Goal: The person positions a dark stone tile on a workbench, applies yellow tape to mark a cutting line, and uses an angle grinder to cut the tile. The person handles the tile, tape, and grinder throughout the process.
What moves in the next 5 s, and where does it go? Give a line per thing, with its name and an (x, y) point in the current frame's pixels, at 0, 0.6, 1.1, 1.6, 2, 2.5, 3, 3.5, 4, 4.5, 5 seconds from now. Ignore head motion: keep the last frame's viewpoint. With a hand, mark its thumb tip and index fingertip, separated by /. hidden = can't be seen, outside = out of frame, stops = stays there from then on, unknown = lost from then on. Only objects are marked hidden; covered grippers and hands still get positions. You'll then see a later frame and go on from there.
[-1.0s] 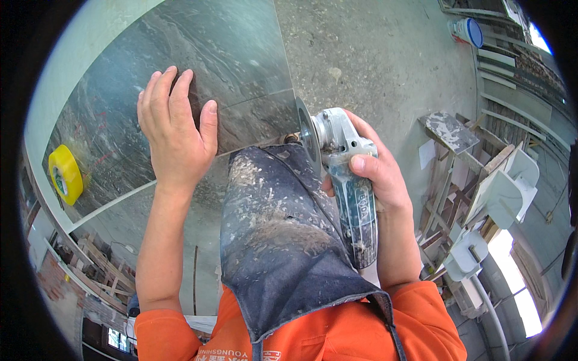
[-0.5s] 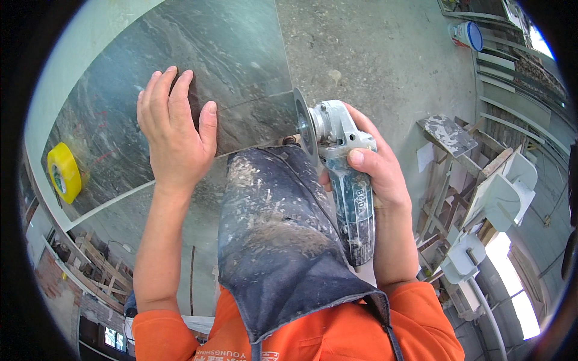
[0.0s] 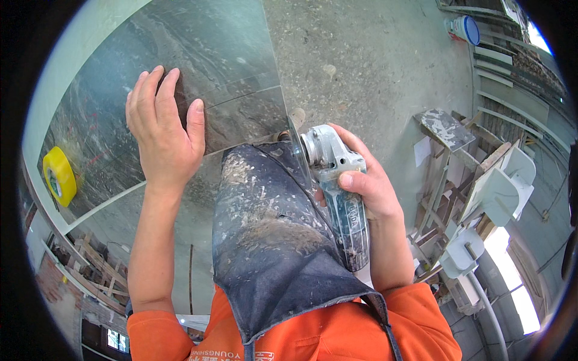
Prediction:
angle grinder: (338, 191) (332, 162) (325, 184) (372, 194) (297, 248) (183, 241) (115, 236) (111, 232) (132, 229) (194, 215) (297, 185)
dark marbled stone tile: (164, 99) (164, 99) (164, 99) (164, 99) (178, 98) (166, 106) (149, 121) (161, 113) (160, 107) (170, 109) (192, 87)
right hand: (341, 179)/(327, 128) (328, 129)/(316, 99) (318, 157)/(311, 131) (393, 171)/(383, 154) (309, 241)/(331, 210) (184, 246)/(179, 234) (128, 243)/(107, 239) (125, 240)/(103, 235) (147, 240)/(119, 230) (196, 218)/(184, 207) (286, 179)/(324, 162)

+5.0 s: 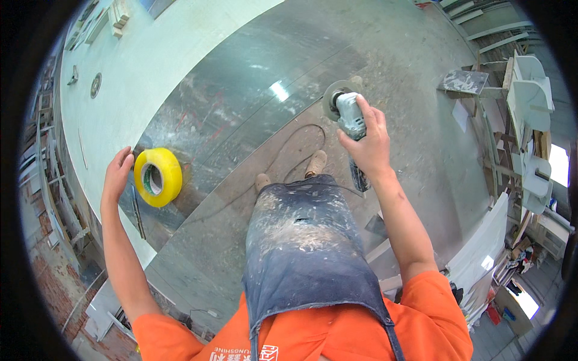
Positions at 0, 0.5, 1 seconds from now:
angle grinder: (351, 128) (396, 133) (418, 146)
dark marbled stone tile: (242, 113) (241, 100) (241, 100)
left hand: (130, 156)/(129, 147) (157, 138)/(143, 125) (313, 104)/(301, 70)
right hand: (342, 132)/(359, 95) (402, 109)/(416, 99) (435, 127)/(421, 127)

